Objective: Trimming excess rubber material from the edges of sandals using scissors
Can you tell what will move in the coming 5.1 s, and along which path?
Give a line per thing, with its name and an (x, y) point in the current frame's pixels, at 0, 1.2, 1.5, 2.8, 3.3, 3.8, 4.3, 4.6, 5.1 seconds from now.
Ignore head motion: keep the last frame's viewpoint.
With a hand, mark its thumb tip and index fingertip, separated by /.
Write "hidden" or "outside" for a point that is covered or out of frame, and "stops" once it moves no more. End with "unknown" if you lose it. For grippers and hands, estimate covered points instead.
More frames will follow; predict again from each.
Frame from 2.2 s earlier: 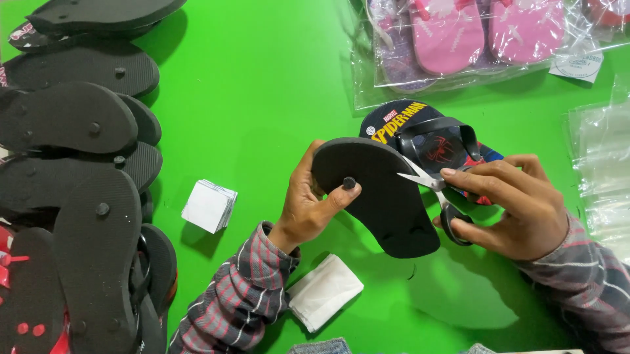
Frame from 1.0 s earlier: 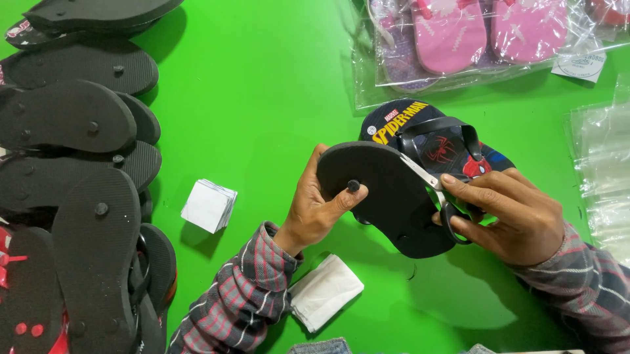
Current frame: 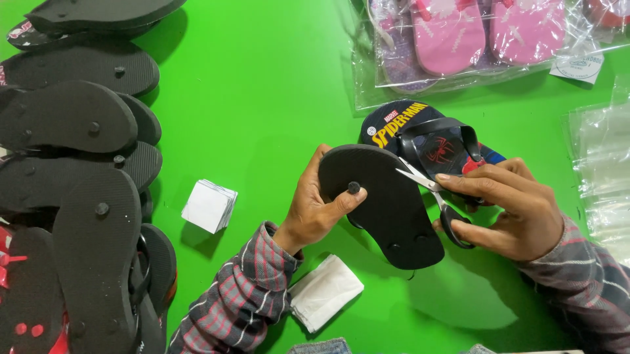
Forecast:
black Spider-Man flip-flop: (382, 204) (302, 124) (296, 126) (301, 97) stops
black Spider-Man flip-flop: (435, 147) (435, 147) (442, 162) (419, 200) (385, 168) (359, 175) (325, 162) (327, 163) (329, 167)
black-handled scissors: (436, 189) (444, 181) (513, 168) (491, 161) (490, 201) (463, 229) (434, 208) (430, 210) (428, 213)
left hand: (361, 191)/(353, 166) (265, 134)/(227, 87) (274, 142)/(233, 94) (366, 182)/(348, 138) (335, 161)/(315, 129) (347, 198)/(323, 128) (311, 180)/(285, 106) (316, 183)/(291, 115) (316, 188)/(297, 117)
right hand: (444, 219)/(444, 180) (466, 177)/(454, 170) (476, 179)/(500, 147) (461, 201)/(462, 168) (455, 203)/(477, 188) (440, 214)/(456, 204) (450, 208)/(441, 185) (446, 207)/(433, 189) (424, 215)/(430, 193)

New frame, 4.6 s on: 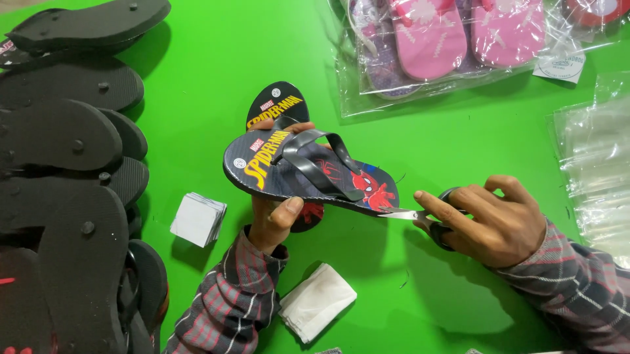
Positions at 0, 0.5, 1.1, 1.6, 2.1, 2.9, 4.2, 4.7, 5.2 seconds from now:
black Spider-Man flip-flop: (312, 174) (314, 178) (325, 180) (347, 189) (355, 188) (384, 256) (386, 255) (400, 249) (427, 169)
black-handled scissors: (419, 215) (417, 218) (427, 197) (454, 199) (461, 193) (436, 210) (436, 210) (453, 194) (516, 152)
left hand: (300, 195)/(274, 127) (300, 200)/(280, 129) (290, 181)/(296, 167) (316, 199)/(311, 168) (309, 174)/(309, 159) (374, 222)/(379, 197) (373, 223)/(354, 189) (379, 234)/(369, 180) (379, 220)/(375, 184)
right hand: (435, 212)/(421, 194) (414, 220)/(418, 198) (418, 227)/(423, 187) (437, 223)/(425, 199) (442, 214)/(438, 189) (426, 217)/(425, 197) (429, 234)/(428, 199) (437, 228)/(427, 201) (473, 180)/(475, 151)

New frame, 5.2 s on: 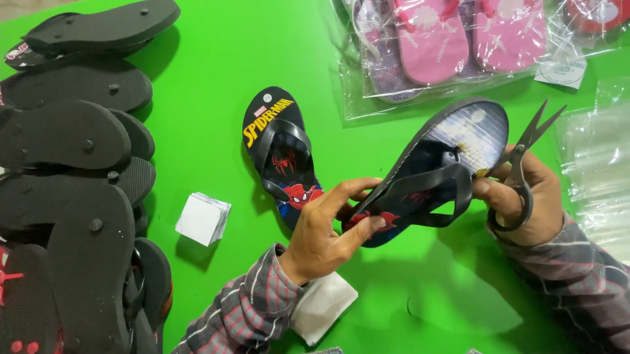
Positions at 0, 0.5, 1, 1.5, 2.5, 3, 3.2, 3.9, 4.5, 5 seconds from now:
black Spider-Man flip-flop: (430, 172) (400, 189) (372, 192) (352, 195) (323, 197) (328, 196) (350, 197) (401, 197) (405, 163) (341, 135)
black-handled scissors: (519, 155) (519, 178) (485, 224) (455, 221) (423, 228) (425, 225) (441, 212) (511, 197) (520, 169) (422, 210)
left hand: (383, 221)/(379, 186) (348, 196)/(324, 156) (381, 239)/(315, 154) (362, 205)/(343, 186) (304, 193)/(317, 170) (343, 200)/(322, 173) (371, 215)/(338, 177) (316, 179)/(362, 182) (363, 207)/(357, 157) (356, 202)/(317, 156)
right hand: (476, 183)/(478, 155) (480, 204)/(487, 169) (444, 239)/(456, 212) (429, 249)/(433, 202) (423, 236)/(426, 207) (422, 247)/(429, 208) (430, 233)/(439, 195) (517, 190)/(518, 183) (475, 195)/(530, 140) (430, 241)/(434, 201)

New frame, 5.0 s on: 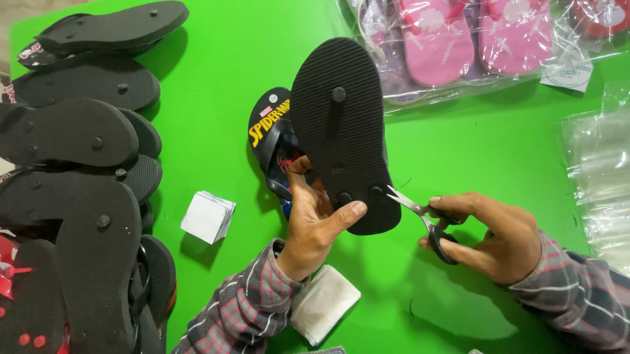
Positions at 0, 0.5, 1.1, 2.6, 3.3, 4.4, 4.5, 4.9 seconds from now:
black Spider-Man flip-flop: (345, 138) (367, 147) (330, 159) (333, 159) stops
black-handled scissors: (424, 213) (421, 216) (429, 205) (435, 203) (435, 201) stops
left hand: (359, 204)/(321, 158) (351, 200)/(366, 177) (358, 209)/(334, 161) (353, 204)/(352, 167) (354, 204)/(354, 167) stops
right hand: (433, 244)/(437, 204) (432, 234)/(434, 209) (441, 226)/(449, 195) (444, 218)/(441, 198) (446, 220)/(443, 194) (440, 225)/(438, 195) (437, 223)/(435, 194) (437, 221)/(434, 196)

